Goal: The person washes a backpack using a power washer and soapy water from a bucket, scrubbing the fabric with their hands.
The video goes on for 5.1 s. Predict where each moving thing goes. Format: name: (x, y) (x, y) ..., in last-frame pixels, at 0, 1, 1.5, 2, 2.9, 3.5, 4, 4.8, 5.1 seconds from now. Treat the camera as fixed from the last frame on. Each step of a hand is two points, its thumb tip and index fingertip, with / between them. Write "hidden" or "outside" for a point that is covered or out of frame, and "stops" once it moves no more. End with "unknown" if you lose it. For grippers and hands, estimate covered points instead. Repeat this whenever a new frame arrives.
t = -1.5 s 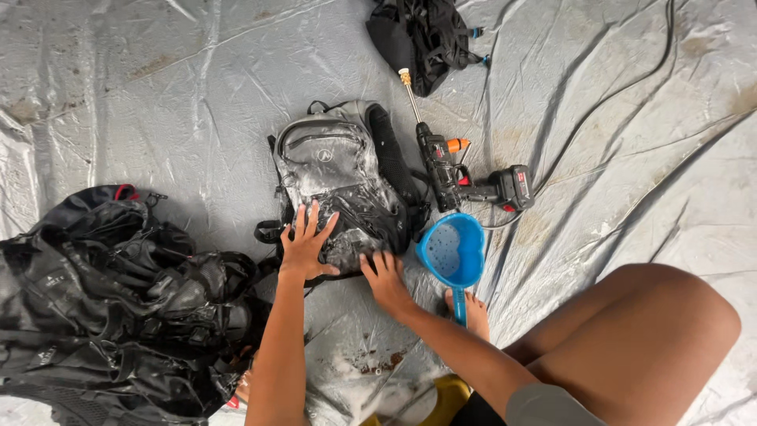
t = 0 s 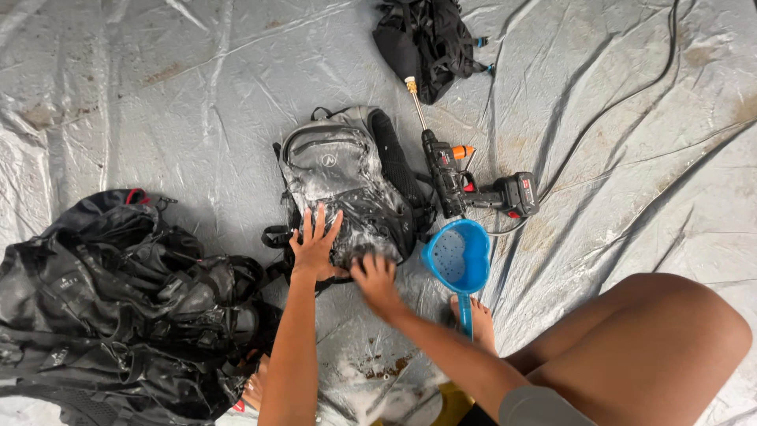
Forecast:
gray and black backpack: (348, 193) (348, 193) (348, 193) (348, 193) (348, 193) (347, 194) (333, 198) (318, 189) (318, 189)
small dark scrub brush: hidden hidden hidden (395, 244) (367, 250) (389, 230) (374, 226) (349, 158) (366, 222)
left hand: (339, 278)/(346, 214) (318, 261)/(350, 215) (323, 273)/(348, 217) (330, 268)/(349, 215) (337, 272)/(347, 213) (359, 248)/(348, 208) (347, 248)/(343, 210) (354, 259)/(342, 219) (354, 257)/(341, 211)
right hand: (360, 274)/(351, 263) (343, 268)/(333, 254) (350, 271)/(333, 261) (386, 246)/(382, 235) (361, 258)/(355, 244) (375, 242)/(374, 230) (366, 235)/(364, 228) (344, 180)/(338, 148) (362, 242)/(356, 212)

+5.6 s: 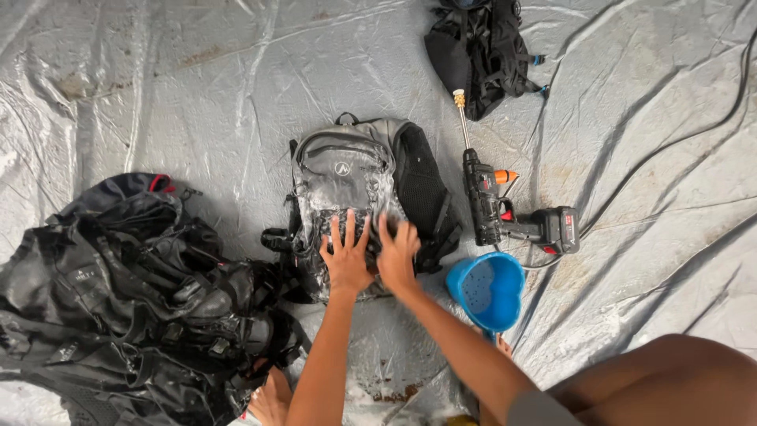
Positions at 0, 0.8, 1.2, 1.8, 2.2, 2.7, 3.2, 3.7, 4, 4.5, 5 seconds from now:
small dark scrub brush: (393, 226) (358, 161) (361, 151) (335, 169) (328, 184) (329, 212) (352, 167) (364, 167) (374, 231) (345, 190) (346, 188)
left hand: (376, 277)/(371, 220) (388, 277)/(374, 229) (387, 284)/(387, 235) (403, 294)/(402, 254) (405, 299)/(405, 254) (405, 295)/(407, 251) (406, 296)/(406, 251) (408, 298)/(406, 252) (417, 310)/(409, 266) (366, 249)/(347, 208) (358, 241)/(355, 222)
right hand: (386, 249)/(381, 217) (348, 187)/(338, 152) (363, 181)/(339, 153) (338, 199)/(307, 160) (326, 193)/(302, 183) (320, 225)/(302, 207) (344, 179)/(319, 166) (356, 180)/(338, 158) (352, 237)/(357, 209) (342, 204)/(329, 185) (339, 202)/(325, 183)

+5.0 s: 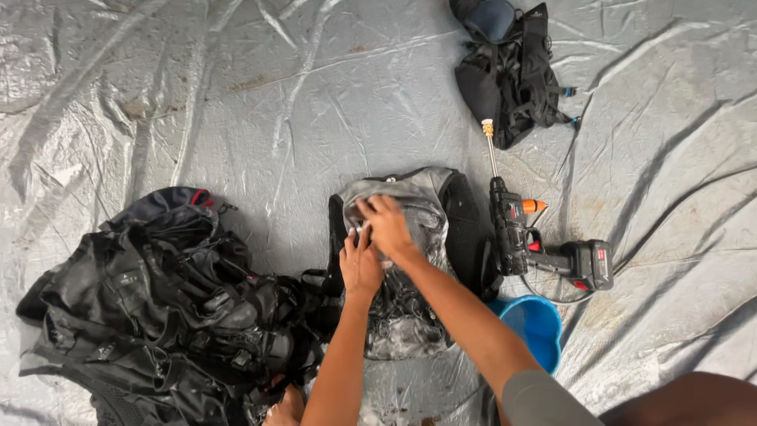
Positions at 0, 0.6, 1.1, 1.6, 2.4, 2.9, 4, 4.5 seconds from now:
gray and black backpack: (402, 263) (402, 263) (402, 263) (402, 263) (402, 263) (402, 263) (407, 281) (411, 279)
small dark scrub brush: (370, 208) (411, 199) (403, 258) (396, 231) (396, 218) (404, 237) (396, 209) (419, 200)
left hand: (381, 261)/(379, 242) (393, 267)/(380, 233) (389, 263)/(382, 231) (393, 267)/(387, 240) (392, 272)/(388, 241) (386, 254)/(375, 219) (339, 227)/(333, 231) (339, 216)/(340, 227)
right hand: (364, 221)/(351, 203) (404, 219)/(407, 192) (400, 277)/(389, 258) (392, 249)/(384, 226) (386, 238)/(382, 214) (403, 257)/(401, 218) (397, 228)/(398, 196) (424, 217)/(421, 194)

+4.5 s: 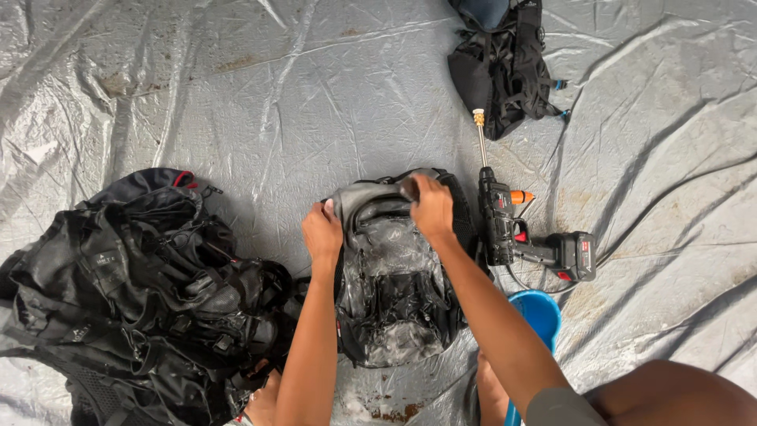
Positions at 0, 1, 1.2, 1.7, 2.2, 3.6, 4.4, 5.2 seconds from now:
blue heart-shaped water dipper: (528, 325) (528, 325) (528, 325) (528, 325) (528, 325) (405, 276) (402, 325) (402, 339)
small dark scrub brush: (410, 189) (393, 195) (399, 186) (401, 216) (449, 241) (396, 263) (386, 233) (345, 199)
left hand: (329, 202)/(329, 214) (342, 217)/(324, 193) (349, 233)/(342, 201) (399, 273)/(372, 232) (462, 281)/(447, 289) (385, 294)/(384, 269) (385, 338)/(382, 325) (361, 252)/(361, 220)
right hand: (415, 207)/(412, 183) (379, 203)/(401, 197) (389, 200)/(410, 188) (392, 228)/(407, 212) (447, 261)/(445, 235) (395, 293)/(397, 281) (388, 258)/(384, 227) (334, 202)/(336, 193)

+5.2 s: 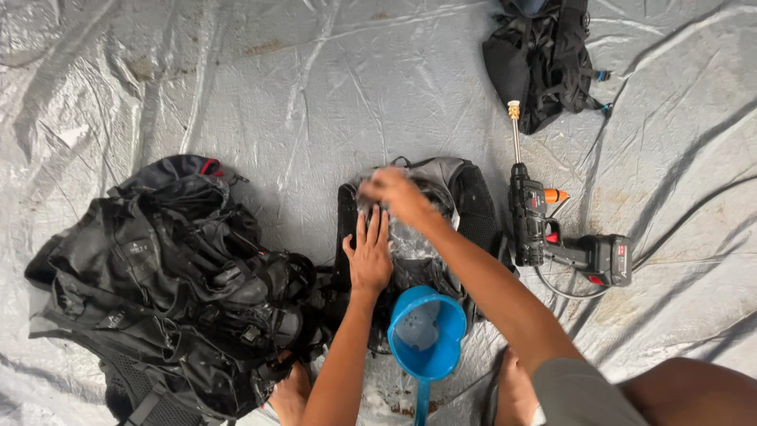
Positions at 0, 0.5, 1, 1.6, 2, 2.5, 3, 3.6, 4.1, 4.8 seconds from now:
small dark scrub brush: (373, 191) (376, 183) (349, 174) (393, 160) (398, 164) (429, 162) (426, 159) (389, 181) (434, 167) (420, 189)
right hand: (361, 193)/(363, 184) (368, 192)/(346, 181) (343, 190)/(328, 166) (392, 166)/(389, 150) (400, 170)/(394, 154) (422, 175)/(410, 160) (419, 171)/(404, 157) (374, 203)/(361, 187) (431, 173)/(437, 161) (415, 210)/(402, 195)

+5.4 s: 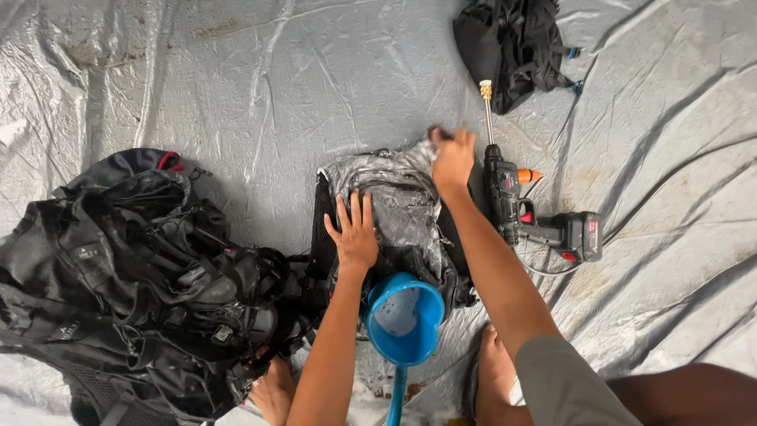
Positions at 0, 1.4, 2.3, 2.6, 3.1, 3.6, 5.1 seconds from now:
small dark scrub brush: (441, 136) (432, 139) (394, 164) (436, 145) (389, 159) (358, 163) (355, 176)
right hand: (437, 155)/(432, 131) (431, 160)/(421, 133) (399, 168)/(391, 151) (440, 167)/(429, 141) (381, 176)/(367, 164) (364, 177)/(343, 159) (355, 192)/(331, 188)

